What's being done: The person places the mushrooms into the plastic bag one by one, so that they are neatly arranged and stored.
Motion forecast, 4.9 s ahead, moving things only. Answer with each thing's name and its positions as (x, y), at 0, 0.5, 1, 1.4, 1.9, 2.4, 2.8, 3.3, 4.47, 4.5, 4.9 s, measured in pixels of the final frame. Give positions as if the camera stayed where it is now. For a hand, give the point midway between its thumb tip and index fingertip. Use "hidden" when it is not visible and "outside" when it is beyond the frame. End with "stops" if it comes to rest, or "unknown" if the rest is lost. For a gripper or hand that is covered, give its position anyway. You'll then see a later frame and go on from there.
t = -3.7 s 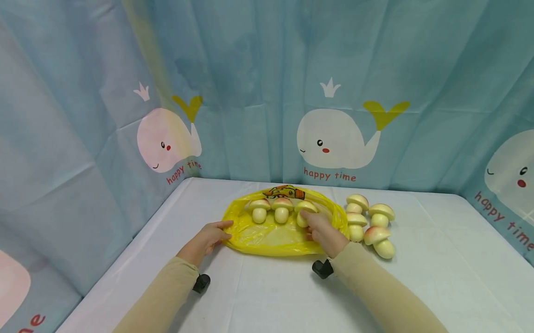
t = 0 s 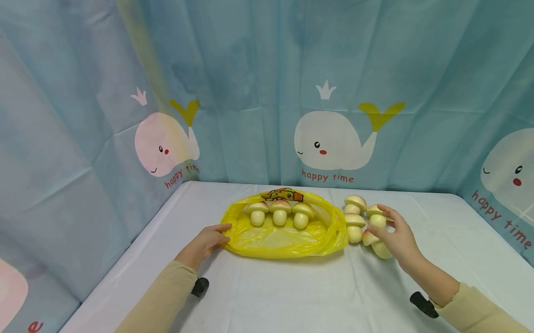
cream toy mushroom with pink tip: (378, 243) (378, 241) (379, 240) (381, 241) (382, 241) (380, 236) (373, 234) (361, 229) (320, 224) (320, 224) (308, 224)
right hand: (370, 217) (367, 228) (370, 231) (374, 233) (376, 233) (376, 229) (369, 226) (357, 222) (317, 217) (316, 217) (304, 218)

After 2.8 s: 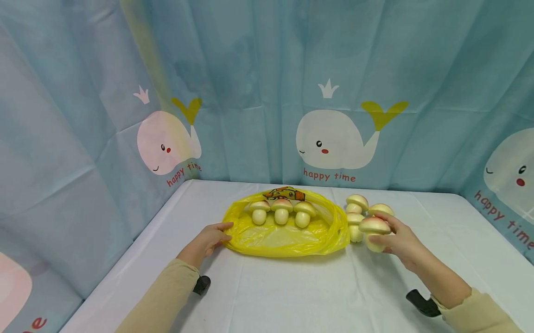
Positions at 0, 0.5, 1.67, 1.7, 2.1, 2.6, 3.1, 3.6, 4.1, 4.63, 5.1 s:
cream toy mushroom with pink tip: (375, 233) (363, 229) (323, 223) (322, 223) (310, 223) (297, 224) (283, 227) (273, 228) (259, 229) (251, 233) (250, 232)
right hand: (371, 226) (359, 222) (319, 216) (318, 216) (306, 217) (293, 221) (278, 223) (268, 224) (253, 226) (246, 230) (247, 233)

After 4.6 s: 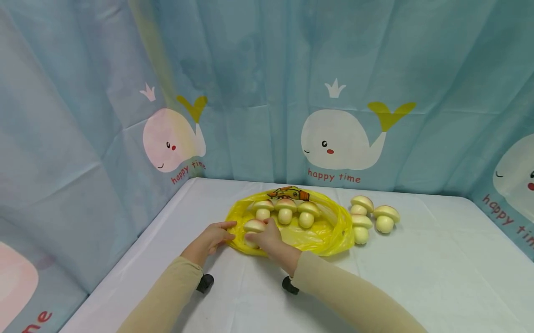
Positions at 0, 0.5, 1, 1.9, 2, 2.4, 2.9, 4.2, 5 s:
right hand: (250, 229) (251, 233) (249, 229) (249, 228) (248, 226) (249, 227) (255, 227) (305, 220) (326, 217)

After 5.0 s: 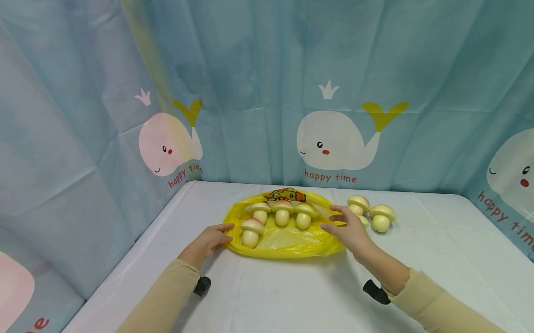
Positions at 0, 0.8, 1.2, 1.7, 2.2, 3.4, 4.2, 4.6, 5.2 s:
cream toy mushroom: (360, 225) (360, 225) (360, 225) (357, 228) (356, 227) (361, 220) (343, 215) (328, 217) (311, 222)
right hand: (322, 218) (343, 214) (351, 217) (351, 222) (352, 223) (362, 213) (342, 209) (327, 211) (310, 217)

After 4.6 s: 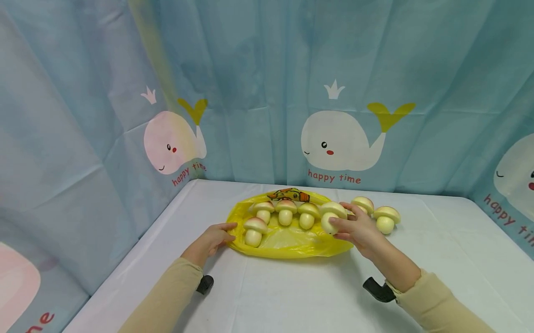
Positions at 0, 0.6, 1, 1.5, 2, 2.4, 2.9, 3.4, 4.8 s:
cream toy mushroom: (332, 217) (314, 223) (305, 228) (290, 232) (279, 234) stops
right hand: (331, 211) (314, 218) (302, 224) (287, 228) (275, 230) (272, 230) (274, 229) (279, 229) (333, 218)

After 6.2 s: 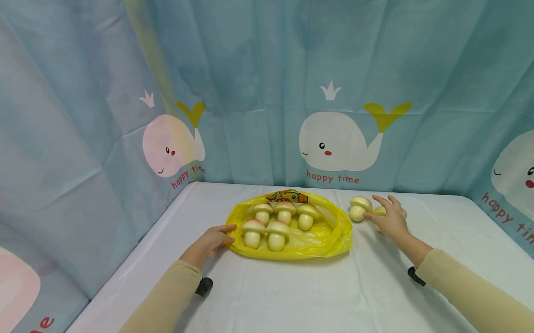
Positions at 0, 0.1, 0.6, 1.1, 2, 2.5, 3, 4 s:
cream toy mushroom: (382, 219) (382, 219) (383, 219) (385, 221) (386, 220) (380, 220) (371, 221) (333, 224)
right hand: (367, 206) (369, 207) (377, 210) (384, 213) (386, 210) (381, 213) (371, 215) (329, 217)

